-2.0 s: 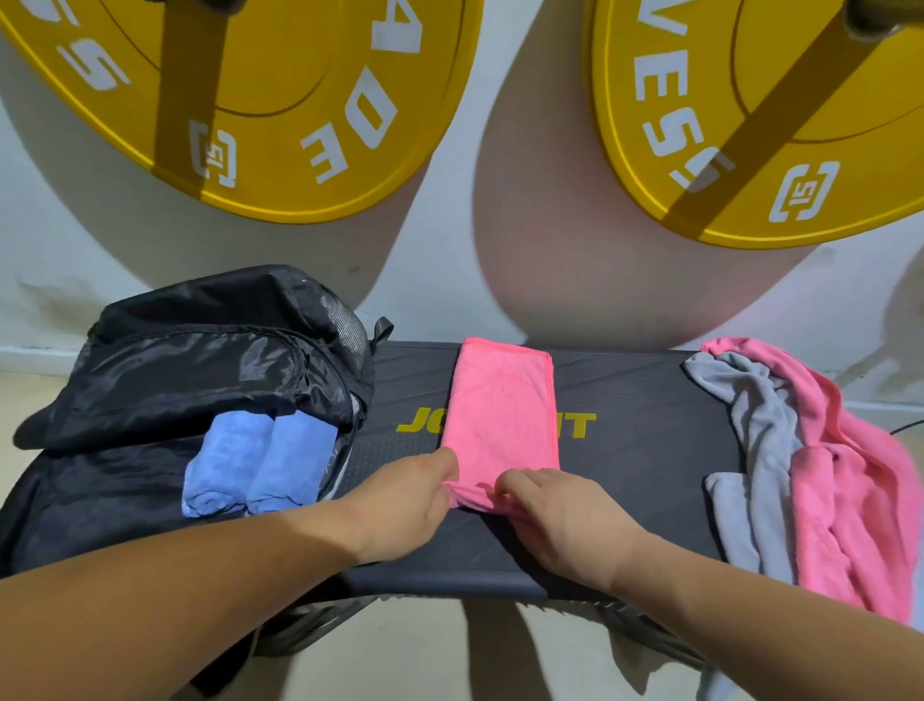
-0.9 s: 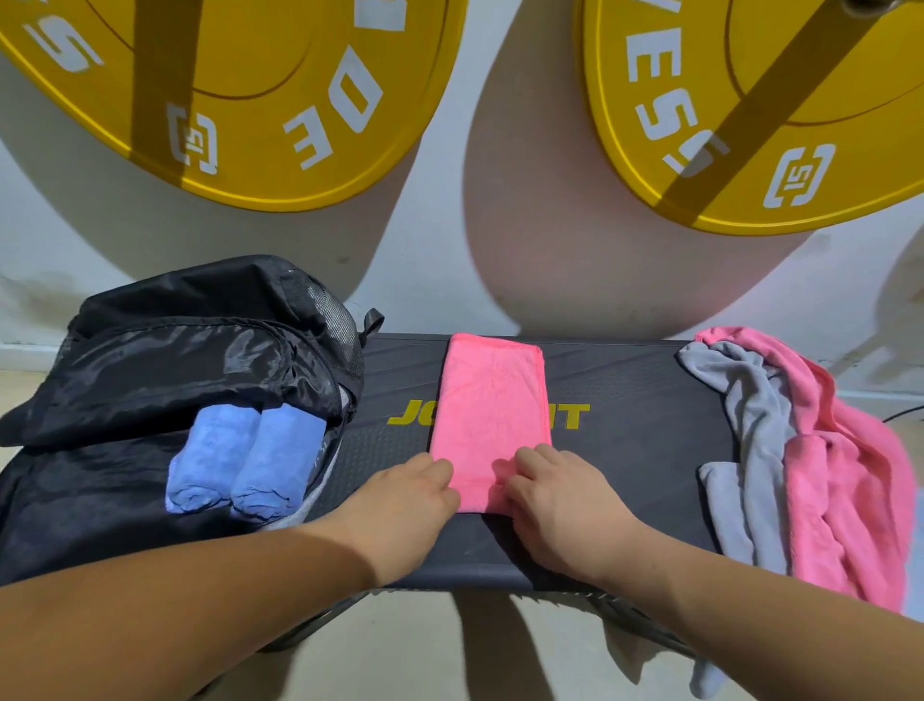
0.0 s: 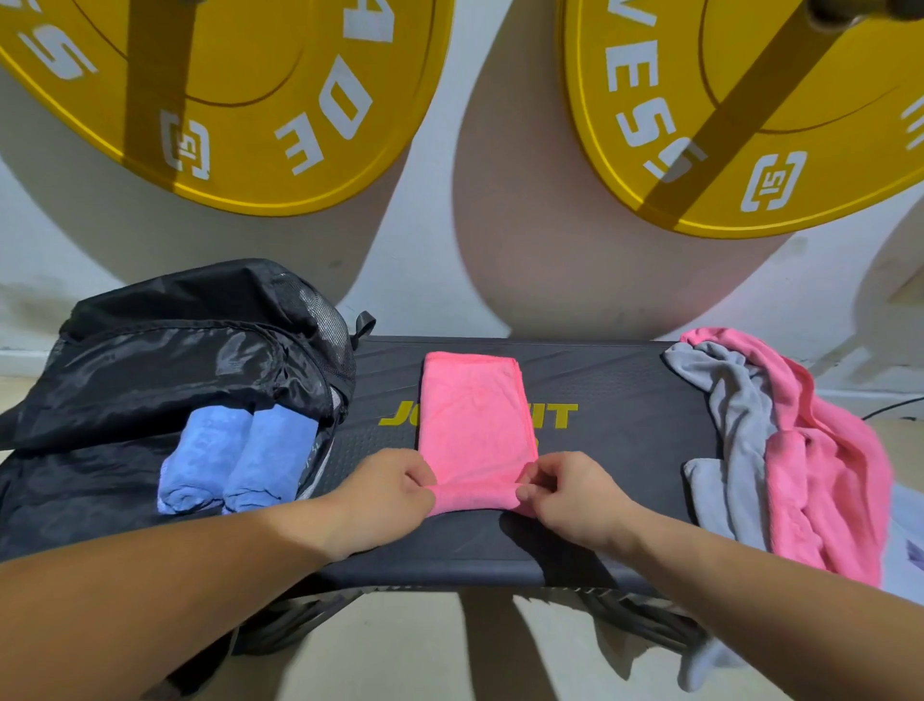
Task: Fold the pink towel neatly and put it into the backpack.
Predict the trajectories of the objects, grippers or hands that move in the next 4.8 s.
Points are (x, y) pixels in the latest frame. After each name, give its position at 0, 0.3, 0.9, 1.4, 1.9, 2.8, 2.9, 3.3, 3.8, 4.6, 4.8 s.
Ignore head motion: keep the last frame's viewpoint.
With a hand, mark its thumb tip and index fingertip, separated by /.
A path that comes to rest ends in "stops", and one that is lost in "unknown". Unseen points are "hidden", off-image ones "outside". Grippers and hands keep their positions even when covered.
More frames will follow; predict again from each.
pink towel: (475, 431) (475, 429) (472, 428) (475, 429) (470, 424) (472, 438) (472, 437) (461, 456) (462, 448) (462, 467) (468, 473)
left hand: (420, 492)/(433, 493) (411, 505)/(429, 503) (418, 481)/(434, 478) (413, 510)/(424, 500) (420, 477)/(436, 473) (408, 502)/(434, 493) (416, 490)/(440, 485) (416, 473)/(432, 472) (422, 471)/(443, 452) (426, 490)/(425, 463) (429, 499)/(432, 474)
right hand: (523, 488)/(528, 500) (513, 470)/(528, 474) (517, 474)/(508, 463) (511, 464)/(523, 467) (518, 494)/(519, 475) (498, 502)/(507, 471) (504, 496)/(509, 470) (500, 462)/(504, 462) (499, 489)/(497, 452) (490, 451)/(495, 445) (494, 471)/(497, 459)

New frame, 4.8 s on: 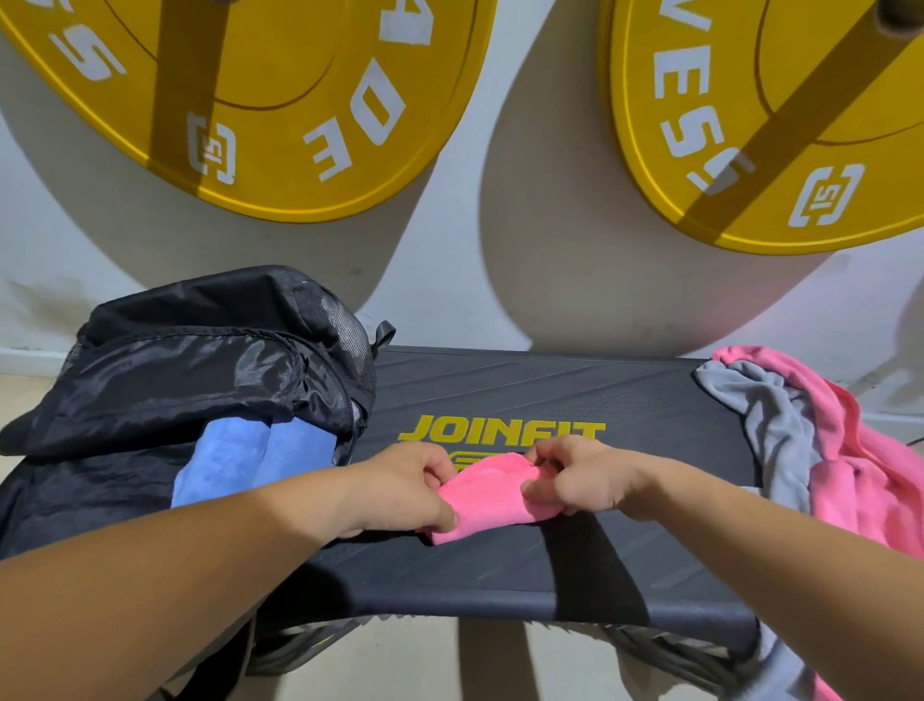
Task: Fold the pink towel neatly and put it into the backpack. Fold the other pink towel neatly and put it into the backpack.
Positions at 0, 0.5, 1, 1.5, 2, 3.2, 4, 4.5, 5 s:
pink towel: (492, 496) (494, 507) (448, 489) (161, 479) (116, 486) (136, 449) (148, 472) stops
pink towel: (858, 465) (858, 465) (858, 465) (858, 465) (858, 465) (858, 465) (858, 465) (858, 465) (906, 551)
left hand: (451, 523)/(455, 496) (457, 512)/(484, 477) (400, 485)/(416, 476) (137, 505)/(83, 522) (113, 487)/(58, 523) (207, 474)/(168, 488) (482, 393)/(489, 411) (665, 497)/(663, 509) (666, 517)/(666, 528)
right hand: (520, 494)/(523, 481) (535, 525)/(500, 501) (480, 502)/(457, 470) (235, 435)/(261, 407) (238, 401)/(252, 394) (257, 411)/(266, 397) (486, 428)/(494, 406) (824, 471)/(837, 470) (883, 516)/(901, 514)

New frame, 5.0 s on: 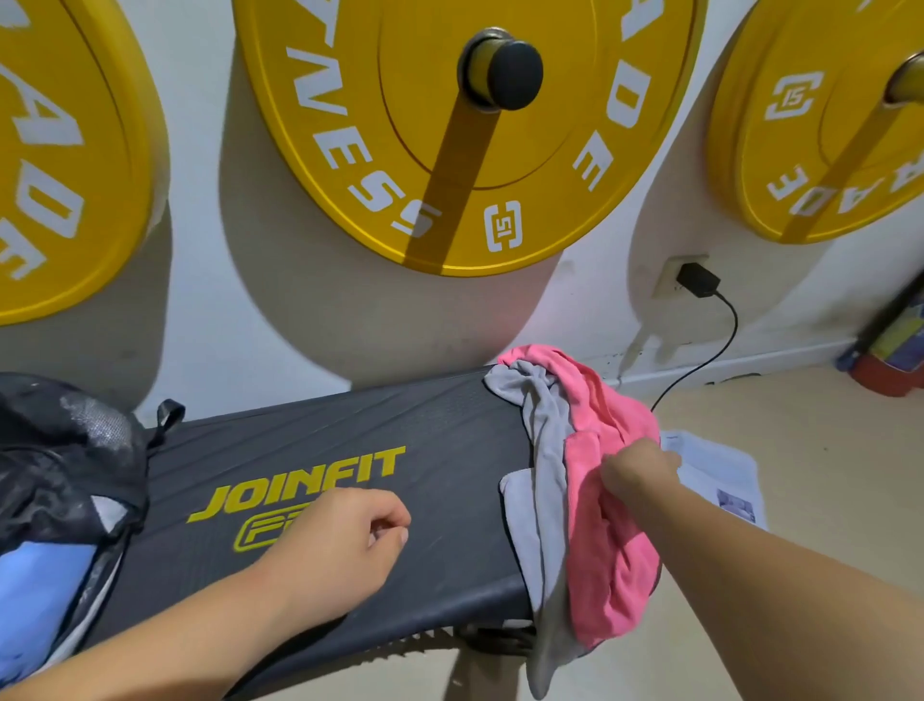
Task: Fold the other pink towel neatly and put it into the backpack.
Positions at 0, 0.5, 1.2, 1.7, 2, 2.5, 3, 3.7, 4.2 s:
pink towel: (609, 491) (514, 400) hidden hidden outside hidden hidden outside hidden
left hand: (403, 527)/(404, 537) (356, 512)/(363, 523) (101, 579)/(79, 557) (19, 557)/(56, 549) (27, 509)/(49, 509) (97, 486)/(98, 516) (164, 483)/(131, 491) (3, 433)/outside (178, 449)/(200, 454)
right hand: (616, 463)/(633, 457) (533, 320)/(532, 325) (90, 560)/(140, 500) (283, 400)/(303, 414) (421, 386)/(430, 410) (270, 466)/(281, 470) (182, 482)/(215, 515) (291, 434)/(319, 474) (202, 461)/(228, 463)

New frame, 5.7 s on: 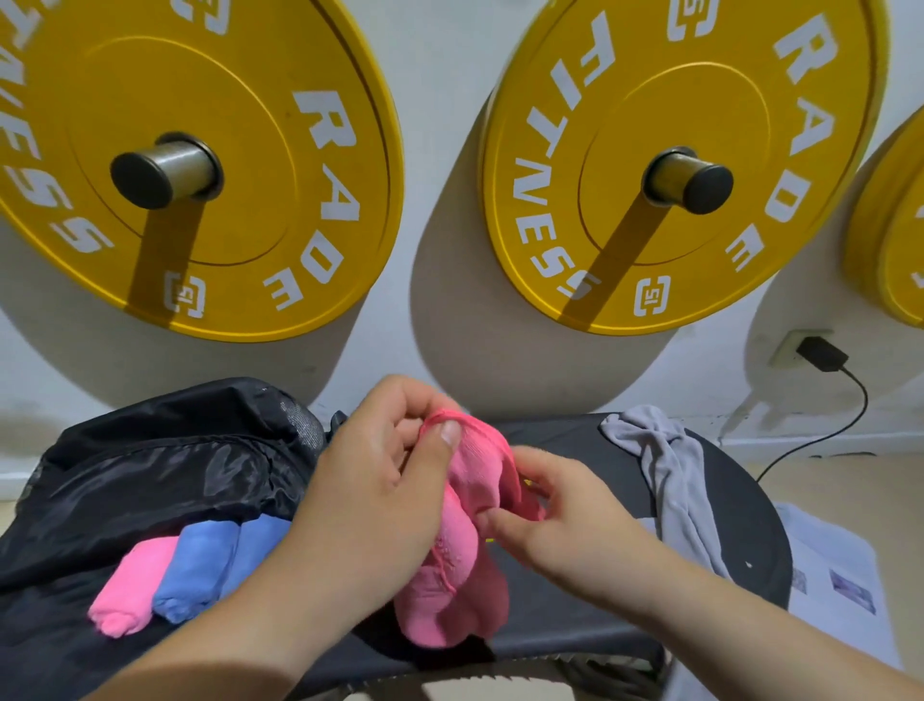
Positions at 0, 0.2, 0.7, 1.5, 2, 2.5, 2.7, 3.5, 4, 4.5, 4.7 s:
pink towel: (459, 535) (460, 542) (481, 495) (486, 489) (481, 588) (460, 533) (466, 539) (462, 535) (457, 529) (455, 557) (455, 609)
left hand: (446, 421)/(463, 426) (412, 408)/(426, 412) (336, 420)/(348, 421) (349, 439)/(369, 443) (353, 463)/(367, 472) (371, 444)/(374, 448) (410, 469)/(408, 448) (374, 662)/(367, 640) (352, 628)/(382, 608) (331, 628)/(326, 639) (326, 652)/(323, 655)
right hand: (485, 521)/(471, 493) (535, 528)/(538, 537) (604, 424)/(584, 443) (615, 415)/(616, 435) (570, 427)/(575, 442) (526, 433)/(525, 426) (544, 467)/(548, 464) (505, 630)/(524, 609) (510, 616)/(517, 594) (571, 611)/(593, 612) (564, 617)/(594, 629)

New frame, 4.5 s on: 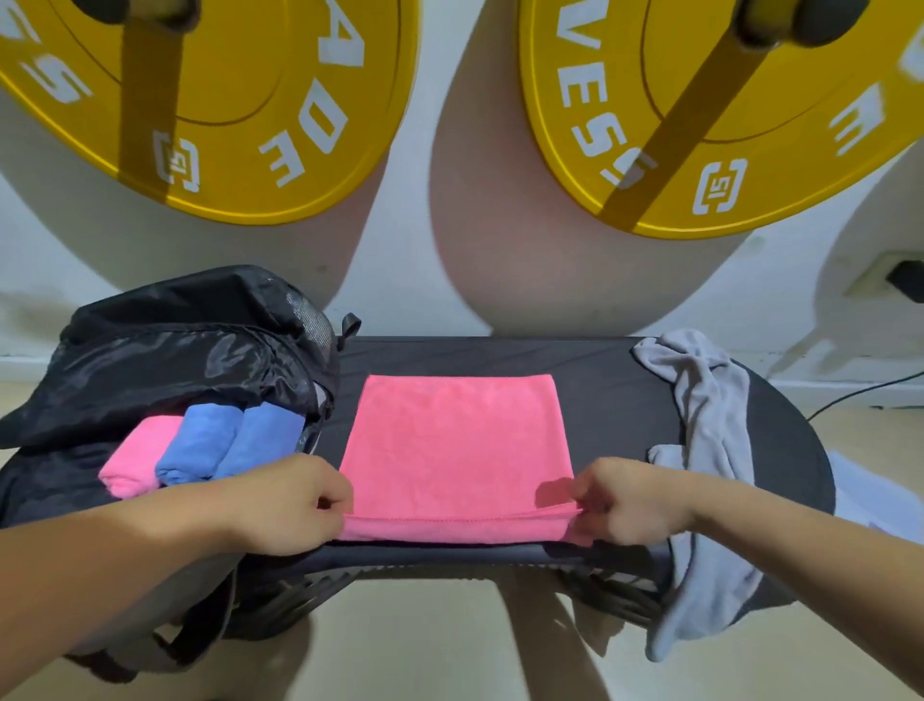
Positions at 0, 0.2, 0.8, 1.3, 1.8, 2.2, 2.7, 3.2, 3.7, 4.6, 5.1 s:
pink towel: (458, 460) (452, 508) (458, 466) (457, 477) (489, 455) (502, 451) (488, 450) (484, 435) (480, 435) (478, 423) (478, 418)
left hand: (325, 514)/(320, 523) (318, 535)/(313, 536) (362, 428)/(377, 413) (371, 449)/(367, 435) (433, 350)/(443, 325) (470, 452)/(445, 427) (474, 549)/(456, 522) (448, 516)/(437, 514) (425, 495)/(432, 500) (432, 481)/(440, 460) (441, 488)/(445, 481)
right hand: (577, 525)/(602, 528) (569, 529)/(601, 543) (542, 407)/(538, 405) (530, 444)/(550, 439) (568, 496)/(566, 494) (562, 484)/(573, 508) (522, 497)/(554, 497) (497, 533)/(505, 509) (523, 489)/(520, 495) (520, 471)/(531, 479) (513, 487)/(525, 474)

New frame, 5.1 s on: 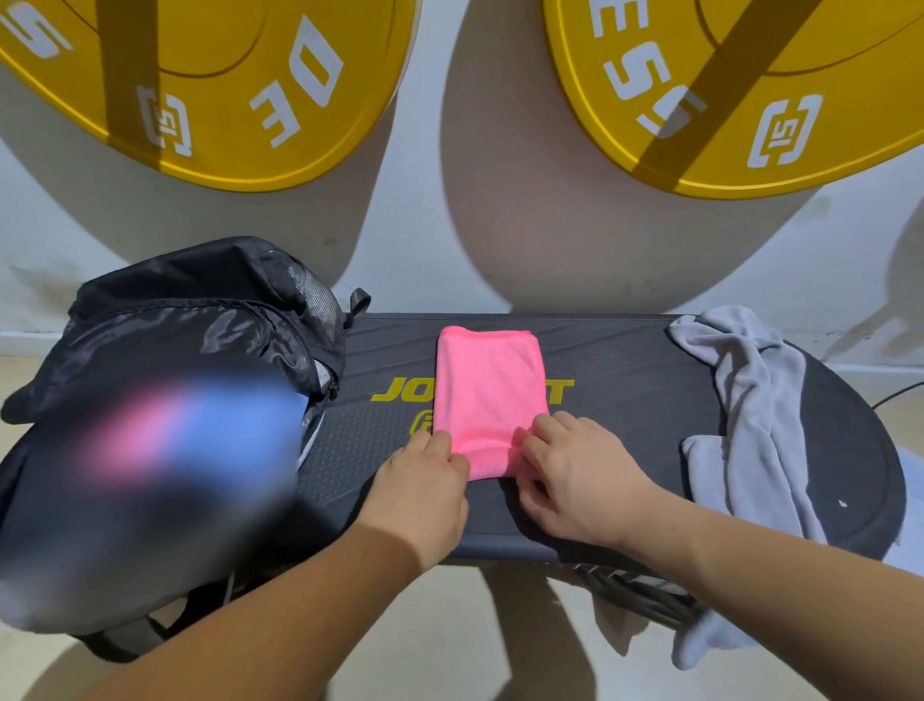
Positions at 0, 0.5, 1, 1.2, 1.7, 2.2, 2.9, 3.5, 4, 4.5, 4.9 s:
pink towel: (489, 402) (490, 437) (491, 438) (490, 430) (489, 445) (486, 436) (486, 452) (487, 458) (477, 447) (487, 468) (501, 476)
left hand: (447, 477)/(453, 469) (423, 486)/(444, 472) (419, 472)/(432, 474) (441, 509)/(460, 506) (456, 500)/(471, 472) (457, 521)/(471, 498) (440, 473)/(459, 466) (456, 479)/(459, 456) (444, 446)/(445, 445) (465, 499)/(454, 442) (485, 495)/(496, 460)
right hand: (528, 478)/(540, 465) (531, 480)/(525, 470) (530, 469)/(552, 459) (533, 506)/(521, 481) (518, 495)/(525, 478) (517, 499)/(528, 483) (518, 435)/(530, 437) (526, 447)/(525, 427) (513, 403)/(514, 416) (514, 436)/(512, 435) (523, 451)/(510, 439)

